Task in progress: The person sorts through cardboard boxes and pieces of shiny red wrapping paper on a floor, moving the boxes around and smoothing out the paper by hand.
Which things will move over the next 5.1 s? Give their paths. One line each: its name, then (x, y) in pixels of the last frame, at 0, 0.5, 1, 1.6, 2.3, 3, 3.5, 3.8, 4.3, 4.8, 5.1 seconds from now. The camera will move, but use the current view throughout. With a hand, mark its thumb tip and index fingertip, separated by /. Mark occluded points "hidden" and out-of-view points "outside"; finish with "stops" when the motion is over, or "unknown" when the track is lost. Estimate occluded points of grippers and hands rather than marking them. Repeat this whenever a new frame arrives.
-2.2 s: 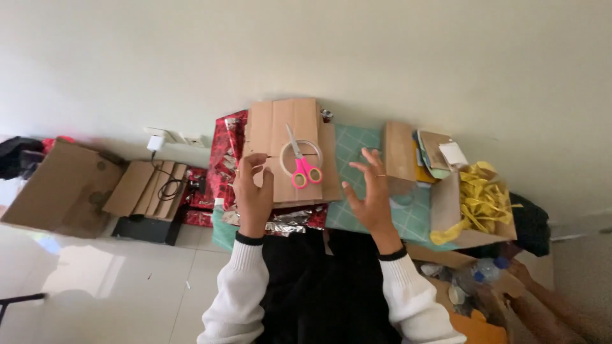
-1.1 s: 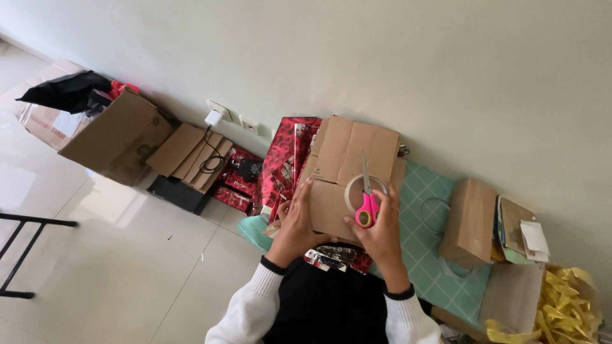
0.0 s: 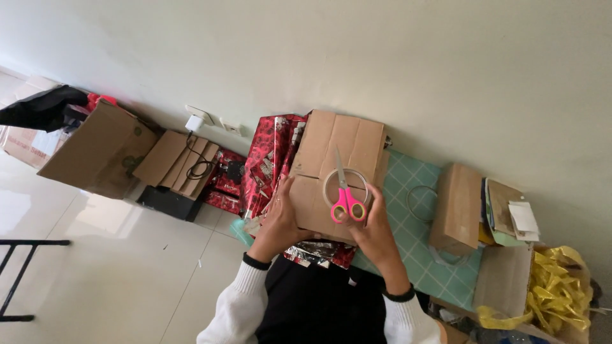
pink scissors with tape roll: (345, 192) (340, 187) (340, 187) (340, 187) (340, 187) (340, 187) (338, 198) (346, 190) (473, 214) (506, 244) (504, 246)
long folded cardboard box: (457, 208) (457, 208) (466, 203) (496, 212) (481, 228) (486, 245) stops
left hand: (325, 241)/(294, 177) (321, 247)/(292, 176) (456, 251)/(443, 197) (487, 263)/(481, 218) (478, 278)/(474, 237) (331, 206)/(327, 180) (323, 236)/(314, 178) (333, 225)/(329, 176) (449, 236)/(463, 210) (485, 263)/(499, 234) (482, 266)/(498, 237)
right hand: (336, 214)/(367, 184) (352, 213)/(378, 188) (467, 215)/(493, 206) (500, 241)/(513, 225) (494, 262)/(500, 241) (386, 223)/(404, 197) (318, 232)/(348, 185) (331, 221)/(354, 185) (458, 237)/(484, 210) (495, 261)/(513, 240) (494, 264)/(511, 240)

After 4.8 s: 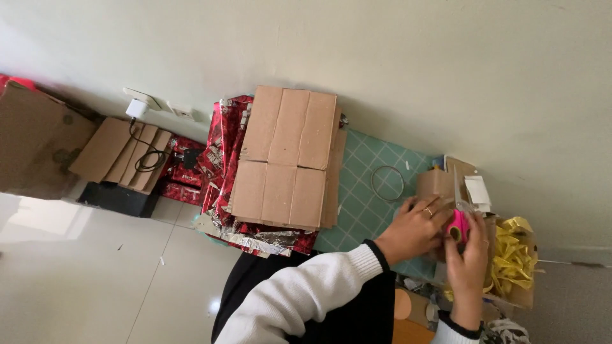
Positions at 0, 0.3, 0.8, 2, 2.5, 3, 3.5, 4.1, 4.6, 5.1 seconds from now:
flattened brown cardboard box: (285, 158) (285, 158) (285, 158) (302, 163) (365, 173) (385, 198) (380, 198) (385, 208) stops
left hand: (441, 236)/(453, 208) (438, 239)/(452, 211) (310, 204)/(296, 166) (283, 232)/(247, 180) (343, 240)/(329, 188) (364, 252)/(360, 206) (357, 252)/(354, 208) (309, 235)/(295, 206) (268, 231)/(239, 180) (265, 229)/(237, 182)
right hand: (449, 234)/(465, 213) (449, 236)/(463, 212) (387, 222)/(411, 193) (299, 236)/(334, 193) (362, 242)/(403, 210) (379, 252)/(412, 223) (382, 255)/(393, 218) (330, 248)/(361, 198) (290, 242)/(316, 191) (295, 236)/(315, 191)

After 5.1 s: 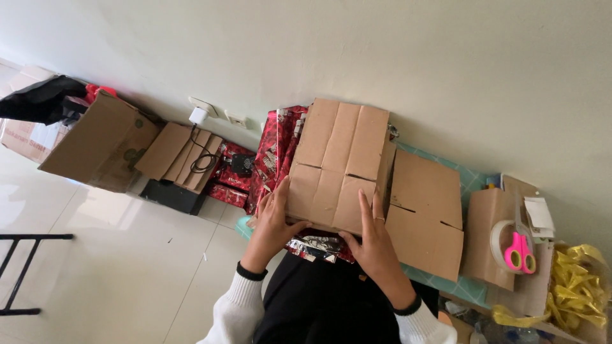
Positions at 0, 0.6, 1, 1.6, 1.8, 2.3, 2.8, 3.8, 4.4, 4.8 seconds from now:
flattened brown cardboard box: (338, 165) (350, 164) (396, 176) (427, 201) (425, 202) (426, 204) (426, 204) (426, 204) (426, 204) hidden
flattened brown cardboard box: hidden (322, 154) (322, 154) (322, 154) (322, 154) (322, 154) (326, 163) (322, 164) (381, 170) (418, 192)
left hand: (310, 224)/(288, 177) (324, 224)/(303, 177) (361, 234)/(355, 189) (377, 247)/(393, 213) (382, 248)/(393, 215) (373, 234)/(369, 198) (307, 219)/(279, 166) (304, 225)/(275, 176) (352, 233)/(333, 184) (379, 247)/(375, 207)
right hand: (339, 233)/(361, 191) (357, 233)/(380, 195) (400, 245)/(426, 211) (432, 262)/(459, 231) (429, 262)/(454, 230) (416, 245)/(445, 212) (330, 232)/(362, 187) (335, 226)/(348, 187) (388, 244)/(406, 215) (427, 258)/(443, 235)

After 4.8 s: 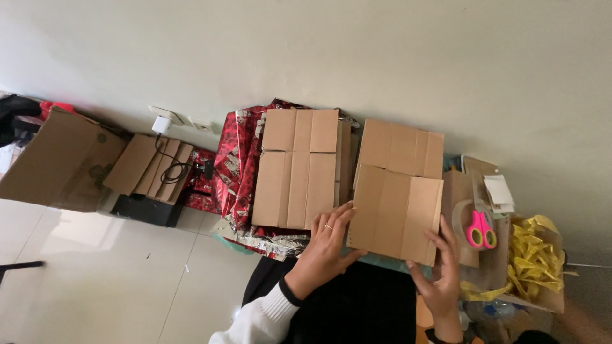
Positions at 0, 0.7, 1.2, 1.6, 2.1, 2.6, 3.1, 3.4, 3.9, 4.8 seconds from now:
flattened brown cardboard box: (397, 192) (399, 199) (398, 210) (398, 210) (398, 210) (398, 210) (398, 210) (398, 210) hidden hidden
flattened brown cardboard box: (296, 169) (296, 169) (296, 169) (296, 169) (305, 182) (304, 182) (310, 181) (333, 178) (399, 194) (395, 201)
left hand: (364, 251)/(355, 211) (368, 254)/(364, 218) (320, 230)/(305, 191) (288, 234)/(254, 185) (291, 249)/(260, 196) (290, 251)/(260, 195) (295, 250)/(266, 192) (310, 243)/(284, 191) (368, 251)/(359, 207) (365, 257)/(364, 218)
right hand: (411, 257)/(425, 232) (414, 261)/(423, 231) (378, 240)/(389, 211) (326, 240)/(338, 200) (311, 247)/(316, 203) (313, 246)/(315, 204) (320, 245)/(329, 205) (337, 246)/(355, 207) (400, 260)/(420, 226) (398, 269)/(405, 230)

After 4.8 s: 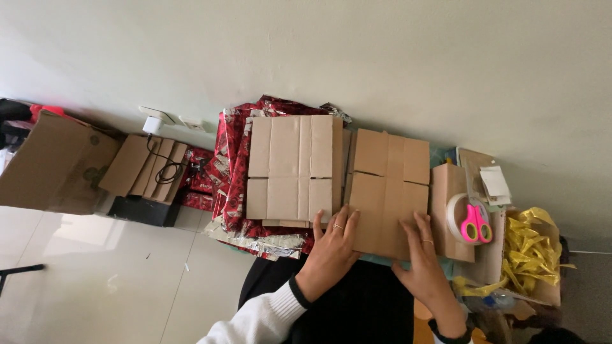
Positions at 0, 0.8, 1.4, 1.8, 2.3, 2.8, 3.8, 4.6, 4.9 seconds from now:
flattened pale cardboard box: (291, 168) (291, 168) (290, 175) (290, 176) (300, 170) (379, 172) (400, 188) (394, 194) (394, 194)
left hand: (359, 251)/(356, 212) (281, 222)/(255, 183) (276, 233)/(247, 186) (276, 235)/(248, 183) (285, 231)/(255, 178) (344, 230)/(334, 179) (365, 252)/(363, 195) (308, 247)/(284, 181) (300, 242)/(285, 182)
right hand: (392, 262)/(399, 222) (329, 235)/(359, 185) (304, 233)/(314, 185) (308, 231)/(322, 179) (323, 223)/(337, 181) (390, 234)/(418, 196) (392, 245)/(420, 210) (299, 239)/(307, 190) (306, 233)/(309, 185)

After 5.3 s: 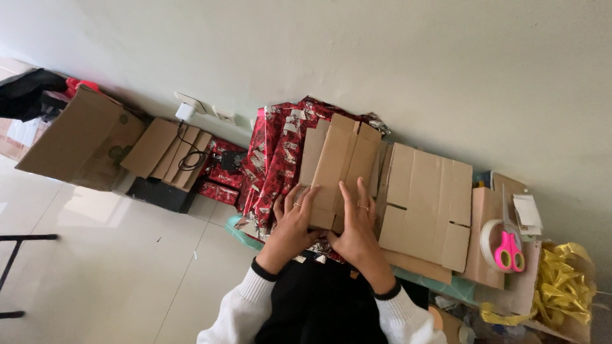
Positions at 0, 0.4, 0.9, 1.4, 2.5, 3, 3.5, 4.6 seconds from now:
narrow flattened brown cardboard box: (344, 175) (344, 174) (379, 168) (429, 192) (433, 201) stops
flattened grey-brown cardboard box: (313, 158) (313, 158) (313, 158) (313, 158) (313, 158) (342, 175) (342, 172) (351, 174)
left hand: (322, 239)/(318, 187) (318, 233)/(312, 186) (348, 229)/(344, 183) (393, 251)/(403, 208) (326, 238)/(311, 176) (318, 231)/(304, 179) (310, 226)/(299, 178) (314, 228)/(302, 180)
right hand: (329, 233)/(340, 181) (328, 231)/(340, 188) (361, 228)/(372, 194) (417, 250)/(427, 214) (338, 237)/(353, 195) (325, 237)/(340, 200) (319, 234)/(321, 200) (335, 228)/(346, 188)

